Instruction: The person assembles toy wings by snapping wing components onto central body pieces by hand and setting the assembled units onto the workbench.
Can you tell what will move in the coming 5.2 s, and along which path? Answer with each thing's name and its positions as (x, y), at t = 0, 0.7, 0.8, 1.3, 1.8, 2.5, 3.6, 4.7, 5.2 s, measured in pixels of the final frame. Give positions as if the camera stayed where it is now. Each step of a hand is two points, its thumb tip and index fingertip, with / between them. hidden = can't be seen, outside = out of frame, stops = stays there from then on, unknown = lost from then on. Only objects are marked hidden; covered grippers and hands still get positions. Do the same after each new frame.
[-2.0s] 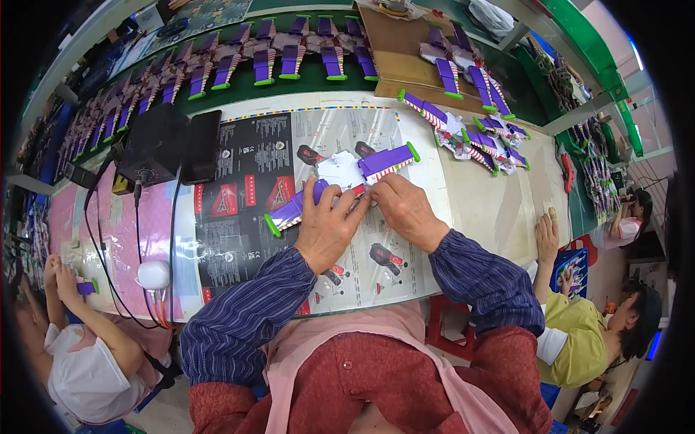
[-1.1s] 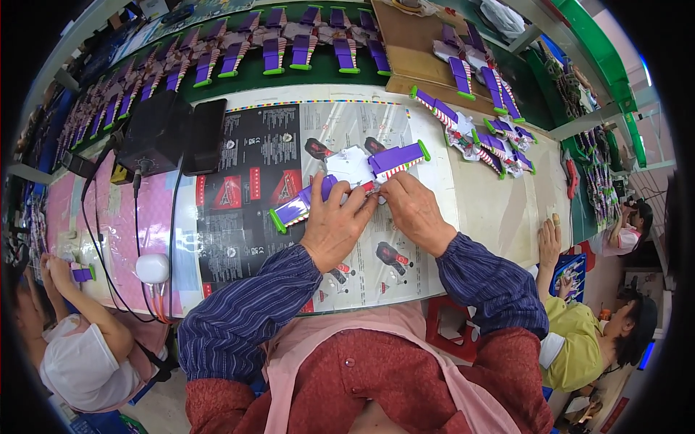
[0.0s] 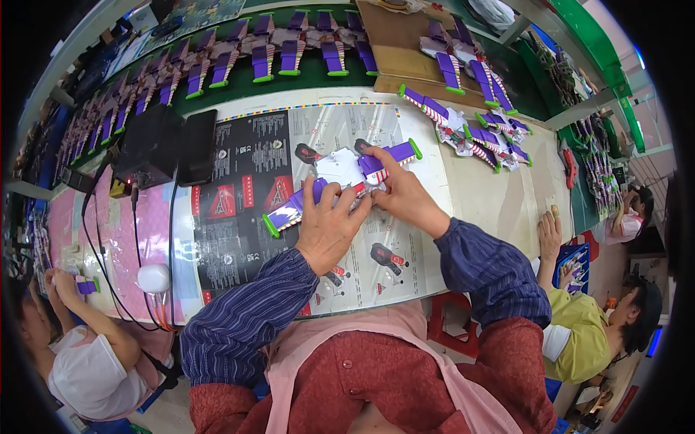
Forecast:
purple and white toy wing assembly: (341, 174) (395, 119) (406, 112) (421, 112) stops
purple and white toy wing assembly: (478, 59) (478, 59) (478, 59) (454, 63) (374, 156) (344, 190) (347, 178) (336, 174) (333, 181)
purple and white toy wing assembly: (464, 53) (464, 53) (464, 53) (426, 47) (284, 119) (294, 130) stops
purple and white toy wing assembly: (434, 48) (434, 48) (434, 48) (402, 38) (266, 107) (259, 107) stops
left hand: (349, 218)/(365, 197) (384, 154)/(400, 146) (394, 146)/(408, 140) (419, 74)/(403, 67) (271, 175)/(253, 159) (333, 243)/(337, 230) (351, 207)/(350, 202) (337, 214)/(344, 204) (330, 236)/(346, 213)
right hand: (375, 198)/(365, 153) (494, 95)/(511, 88) (480, 88)/(493, 80) (444, 100)/(450, 75) (376, 213)/(387, 168) (379, 240)/(359, 213) (383, 235)/(359, 214) (355, 210)/(352, 205) (359, 210)/(356, 204)

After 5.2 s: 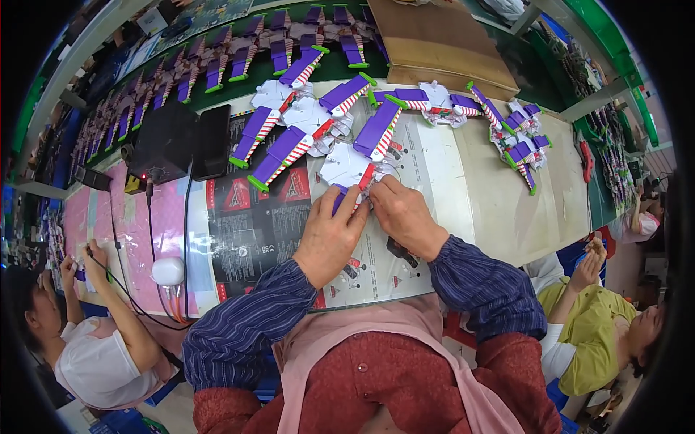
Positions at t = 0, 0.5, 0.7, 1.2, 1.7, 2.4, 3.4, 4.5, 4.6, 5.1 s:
purple and white toy wing assembly: (350, 169) (353, 167) (357, 164) (364, 165) (364, 166) (366, 163) (366, 166) (361, 165) stops
left hand: (347, 227)/(364, 203) (347, 219)/(363, 198) (352, 213)/(362, 199) (368, 214)/(382, 193) (368, 213)/(385, 191) (377, 206)/(388, 188) (378, 211)/(394, 193) (374, 212)/(387, 190) (374, 212)/(388, 190) (378, 203)/(386, 186)
right hand: (377, 200)/(374, 194) (382, 222)/(372, 200) (391, 202)/(389, 187) (397, 195)/(397, 188) (401, 188)/(403, 185) (406, 183)/(409, 176) (403, 195)/(398, 183) (402, 177)/(396, 142) (400, 181)/(393, 140) (399, 186)/(398, 140)

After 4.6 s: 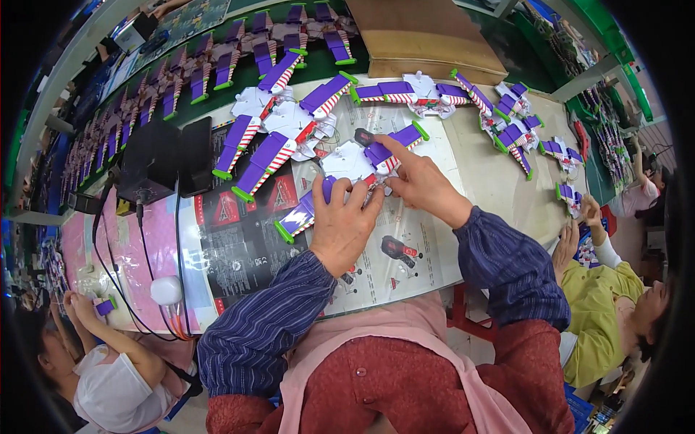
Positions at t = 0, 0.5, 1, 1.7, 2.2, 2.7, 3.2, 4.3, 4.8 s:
purple and white toy wing assembly: (350, 167) (349, 162) (350, 161) (353, 161) (440, 143) (465, 138) stops
purple and white toy wing assembly: (291, 124) (291, 124) (291, 124) (295, 118) (313, 135) (340, 157) stops
left hand: (367, 213)/(379, 189) (370, 203)/(377, 185) (367, 202)/(377, 181) (312, 158)/(314, 135) (314, 186)/(314, 151) (330, 196)/(324, 193) (330, 204)/(327, 199) (346, 197)/(348, 189) (339, 201)/(343, 191)
right hand: (391, 179)/(381, 137) (391, 183)/(385, 137) (396, 190)/(395, 156) (366, 198)/(361, 161) (420, 167)/(424, 143) (369, 198)/(361, 181) (372, 207)/(355, 190) (359, 189)/(359, 187) (357, 194)/(352, 188)

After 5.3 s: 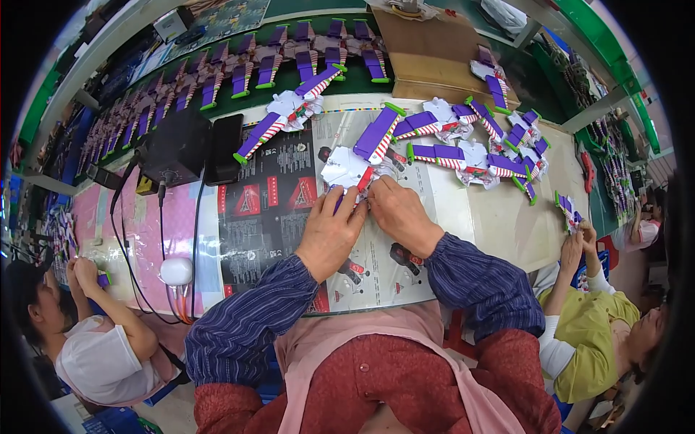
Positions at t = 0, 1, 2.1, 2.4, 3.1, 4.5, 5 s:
purple and white toy wing assembly: (349, 171) (361, 169) stops
left hand: (349, 224)/(361, 202) (364, 213)/(366, 202) (375, 210)/(385, 192) (375, 211)/(385, 190) (375, 214)/(387, 192) (376, 215)/(388, 194) (372, 220)/(389, 198)
right hand: (376, 202)/(375, 193) (393, 199)/(394, 192) (400, 188)/(403, 180) (404, 199)/(396, 189) (402, 193)/(399, 186) (404, 197)/(397, 181) (401, 194)/(387, 152)

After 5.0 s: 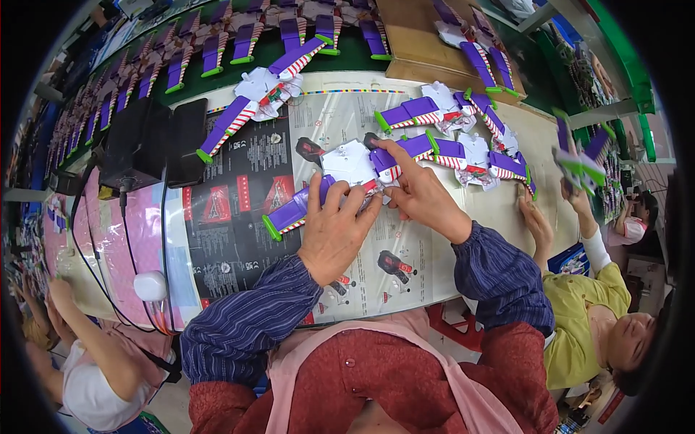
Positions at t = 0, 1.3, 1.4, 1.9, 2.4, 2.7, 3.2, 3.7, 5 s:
purple and white toy wing assembly: (351, 167) (355, 168) (353, 162) (465, 138) (480, 153) (480, 153) (480, 153) (480, 153) hidden
purple and white toy wing assembly: (262, 88) (266, 89) (260, 89) (301, 123) (347, 146) (345, 146) (348, 144) (348, 144) (338, 148)
left hand: (358, 219)/(377, 197) (292, 131)/(298, 101) (275, 127)/(278, 100) (310, 179)/(319, 151) (334, 193)/(335, 185) (333, 197)/(334, 188) (350, 186)/(354, 177) (353, 191)/(355, 175) (339, 212)/(354, 191)
right hand: (391, 192)/(377, 143) (343, 213)/(341, 161) (326, 210)/(322, 164) (434, 141)/(452, 120) (374, 193)/(367, 172) (380, 199)/(365, 177) (374, 213)/(358, 192) (362, 182)/(367, 182) (368, 185)/(365, 179)

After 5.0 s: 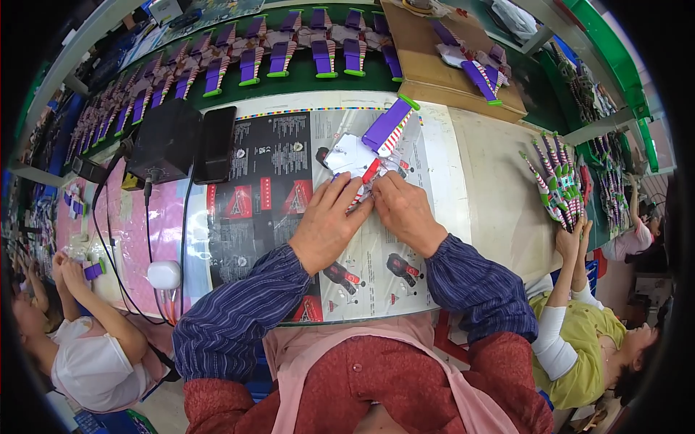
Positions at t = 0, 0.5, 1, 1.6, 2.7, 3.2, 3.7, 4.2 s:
left hand: (353, 218)/(367, 199) (354, 217)/(363, 195) (354, 212)/(366, 192) (368, 208)/(371, 194) (373, 205)/(385, 186) (368, 205)/(387, 187) (376, 206)/(393, 187) (375, 206)/(386, 183)
right hand: (380, 195)/(377, 189) (378, 194)/(377, 189) (381, 215)/(374, 191) (395, 192)/(398, 187) (398, 191)/(399, 178) (396, 190)/(397, 185) (403, 189)/(399, 178) (400, 184)/(399, 180)

